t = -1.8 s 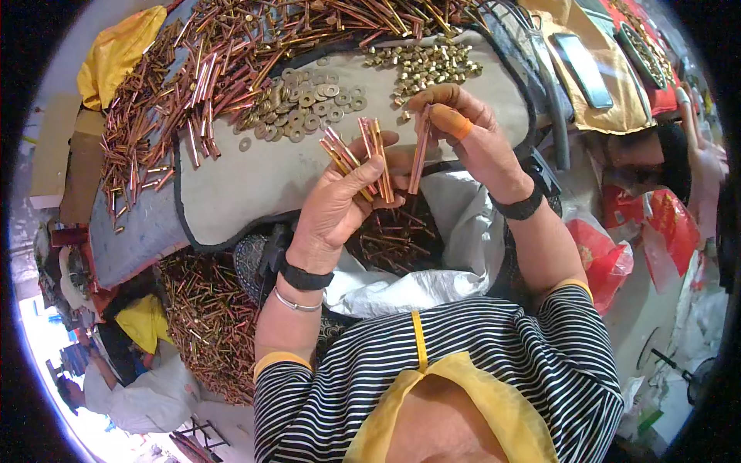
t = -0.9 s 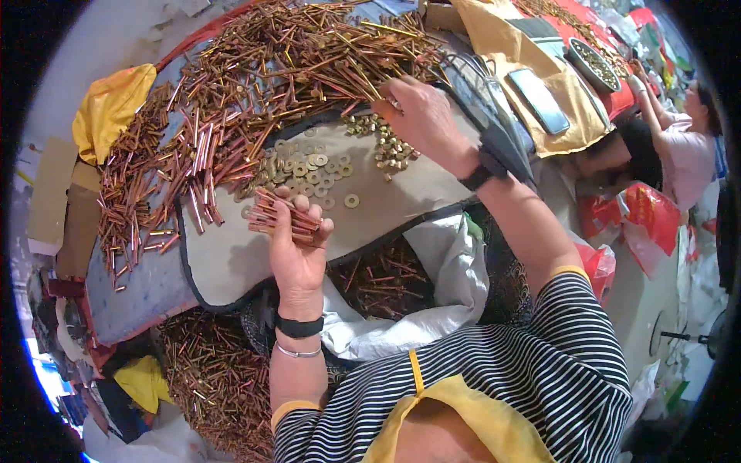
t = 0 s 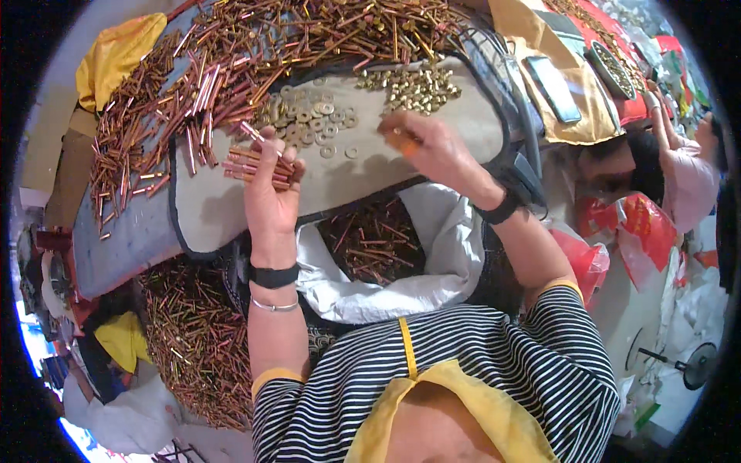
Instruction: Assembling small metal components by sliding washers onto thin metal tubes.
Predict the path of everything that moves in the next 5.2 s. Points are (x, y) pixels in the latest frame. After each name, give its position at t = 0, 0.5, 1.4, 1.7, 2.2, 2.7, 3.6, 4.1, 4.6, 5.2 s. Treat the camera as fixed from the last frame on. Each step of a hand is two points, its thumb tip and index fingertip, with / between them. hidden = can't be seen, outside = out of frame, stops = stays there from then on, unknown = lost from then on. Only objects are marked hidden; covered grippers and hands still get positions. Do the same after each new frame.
bunch of copper-coloured tubes: (257, 167) (248, 171) (289, 170) (289, 168) (302, 165) (305, 173) (352, 185) (370, 193) (359, 189) (356, 189)
long brass bolt: (399, 137) (361, 154) (361, 149) (364, 146) hidden hidden hidden hidden hidden hidden
copper-coloured sleeve tube: (257, 135) (266, 145) (314, 144) (317, 144) (340, 147) (317, 148) (383, 169) stops
small brass cone nut: hidden hidden hidden hidden hidden (423, 103) (404, 135) (396, 158) stops
left hand: (267, 147)/(268, 131) (254, 158)/(262, 133) (300, 148)/(306, 143) (303, 147)/(308, 143) (326, 147)/(328, 143) (307, 152)/(320, 135) (381, 183)/(384, 181) (371, 194)/(377, 173) (376, 188)/(374, 181) (380, 193)/(373, 186)
right hand: (393, 136)/(388, 128) (383, 156)/(383, 154) (377, 153)/(373, 143) (380, 149)/(378, 142) (375, 161)/(370, 131) (425, 110)/(423, 99) (412, 144)/(403, 136) (394, 157)/(403, 153) (402, 150)/(401, 146) (407, 145)/(404, 147)

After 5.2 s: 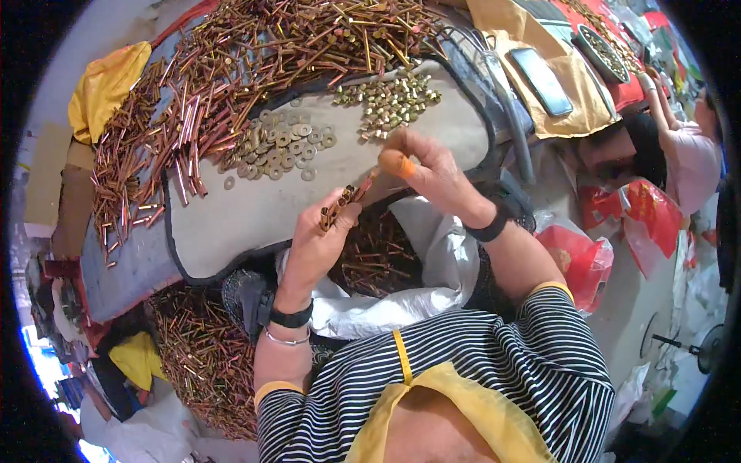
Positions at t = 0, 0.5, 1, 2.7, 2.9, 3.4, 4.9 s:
bunch of copper-coloured tubes: (337, 208) (333, 205) (335, 209) (282, 186) (282, 189) (279, 190) (236, 204)
small brass cone nut: (376, 171) (370, 175) (367, 184) hidden hidden hidden hidden
handful of long brass bolts: hidden hidden hidden (354, 16) (353, 32) (354, 61) (354, 61)
left hand: (360, 211)/(356, 203) (355, 204)/(352, 208) (356, 209)/(354, 207) (296, 179)/(304, 165) (295, 179)/(303, 165) (290, 177)/(296, 162) (231, 185)/(234, 172)
right hand: (383, 161)/(381, 162) (375, 170)/(375, 167) (372, 178)/(368, 169) (352, 55)/(340, 49) (349, 86)/(340, 81) (366, 85)/(345, 76) (355, 170)/(343, 161)

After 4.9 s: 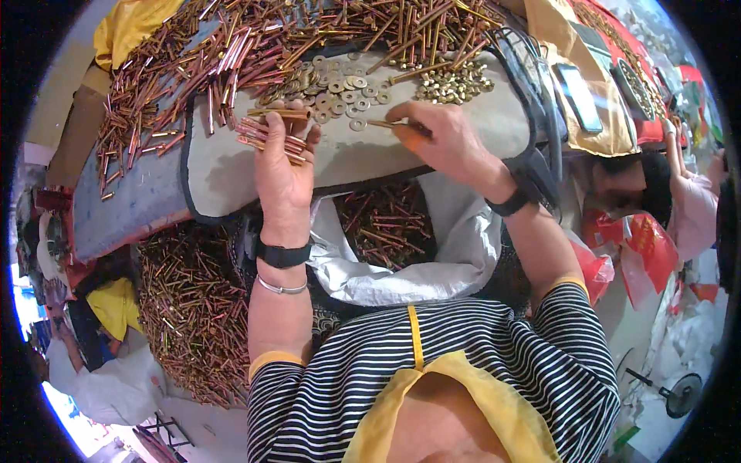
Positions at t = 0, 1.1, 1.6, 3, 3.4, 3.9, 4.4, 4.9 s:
bunch of copper-coloured tubes: (273, 139) (306, 139) (355, 144) (370, 156) (365, 153) (392, 170) (373, 160) (374, 162)
flat metal washer: (358, 124) (397, 118) hidden hidden hidden hidden hidden hidden
copper-coloured sleeve tube: (280, 113) (337, 114) hidden (410, 136) (408, 141) stops
small brass cone nut: hidden hidden hidden (420, 116) (427, 121) (416, 136) (422, 126) (421, 133)
left hand: (273, 117)/(278, 106) (321, 115)/(326, 115) (382, 144)/(383, 128) (400, 153)/(403, 151) (397, 155)/(403, 157) (401, 164)/(400, 148) (396, 161)/(396, 161) (401, 163)/(399, 160)
right hand: (408, 131)/(397, 119) (410, 124)/(396, 108) (381, 181)/(380, 105) (432, 123)/(424, 113) (433, 129)/(431, 118) (419, 130)/(425, 129) (428, 125)/(426, 117) (431, 125)/(431, 118)

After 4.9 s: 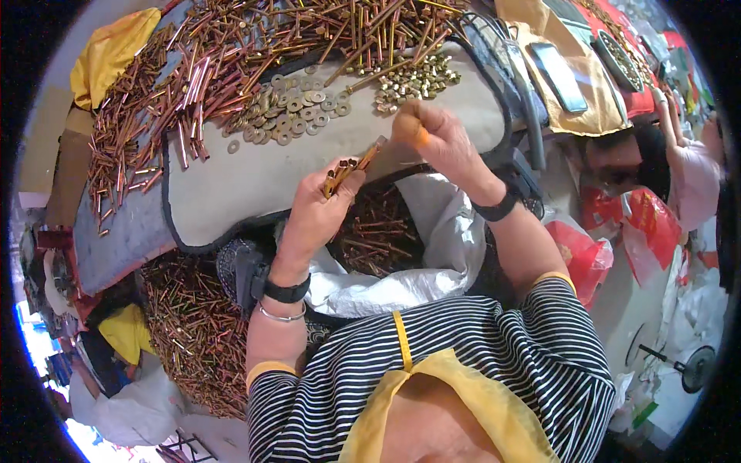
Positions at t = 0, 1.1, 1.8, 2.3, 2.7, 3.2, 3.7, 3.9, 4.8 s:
bunch of copper-coloured tubes: (338, 177) (340, 175) (335, 178) (314, 189) (266, 163) (267, 167) (256, 170) (262, 171) (271, 165)
copper-coloured sleeve tube: (368, 156) (369, 160) (368, 159) (368, 221) hidden hidden hidden hidden hidden
long brass bolt: hidden hidden hidden hidden (382, 70) (365, 123) (359, 128) (358, 128) (375, 134)
left hand: (363, 176)/(364, 171) (363, 175)/(357, 183) (364, 180)/(363, 176) (341, 179)/(344, 161) (278, 147)/(292, 131) (275, 143)/(283, 126) (259, 143)/(269, 125) (269, 142)/(277, 128) (275, 140)/(281, 132)
right hand: (387, 133)/(390, 124) (387, 137)/(389, 129) (385, 142)/(382, 145) (374, 91)/(378, 86) (378, 80)/(381, 67) (382, 128)/(375, 118) (369, 120)/(366, 119) (378, 122)/(344, 123) (395, 138)/(365, 129)

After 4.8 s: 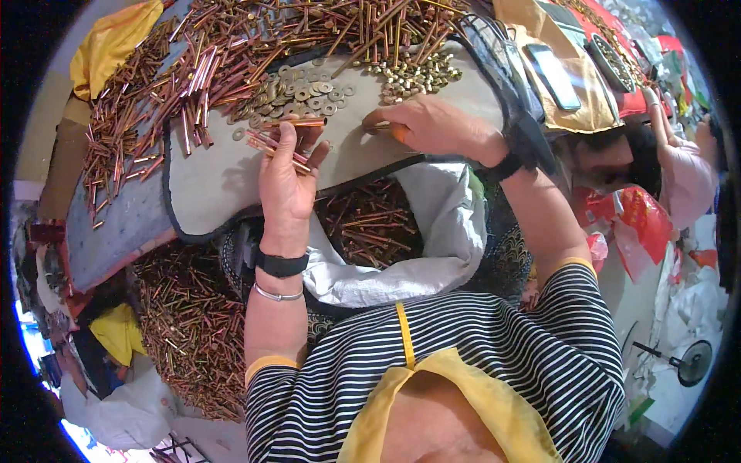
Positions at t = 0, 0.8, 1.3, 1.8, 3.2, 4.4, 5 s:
bunch of copper-coloured tubes: (279, 152) (284, 151) (296, 155) (324, 155) (365, 226) (374, 259) (371, 261)
long brass bolt: (382, 125) (397, 127) (372, 131) hidden hidden hidden hidden
flat metal washer: (373, 128) (393, 131) (364, 131) hidden hidden hidden hidden
copper-coloured sleeve tube: (296, 123) (303, 123) (324, 129) (336, 139) (392, 208) (407, 247) (400, 241)
small brass cone nut: hidden hidden hidden hidden (421, 178) (421, 231) (416, 229)
left hand: (284, 127)/(289, 121) (290, 127)/(293, 121) (310, 129)/(317, 126) (348, 150)/(345, 127) (398, 219)/(405, 216) (401, 260)/(404, 243) (389, 252)/(393, 233)
right hand: (401, 129)/(372, 120) (412, 122)/(386, 118) (389, 136)/(376, 120) (373, 120)/(369, 78) (433, 180)/(428, 172) (427, 231)/(425, 219) (426, 236)/(423, 215)

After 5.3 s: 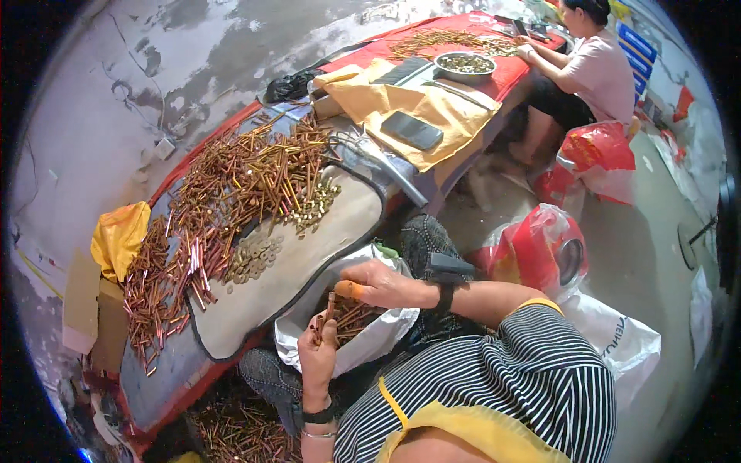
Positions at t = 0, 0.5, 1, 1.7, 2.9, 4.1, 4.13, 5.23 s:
bunch of copper-coloured tubes: (318, 331) (325, 327) (324, 330) (330, 332) (339, 334) (317, 328) (310, 327) (245, 291)
small brass cone nut: (333, 291) (341, 297) (342, 300) (343, 303) hidden hidden hidden hidden
left hand: (334, 322)/(336, 313) (338, 319)/(341, 312) (341, 319)/(344, 312) (342, 324)/(344, 316) (337, 330)/(333, 308) (316, 319)/(317, 300) (310, 314)/(310, 297) (240, 277)/(242, 268)
right hand: (339, 297)/(341, 288) (342, 297)/(342, 290) (342, 294)/(343, 287) (340, 297)/(341, 290) (342, 297)/(344, 297) (331, 278)/(334, 279) (330, 268)/(332, 266) (294, 227)/(286, 212)

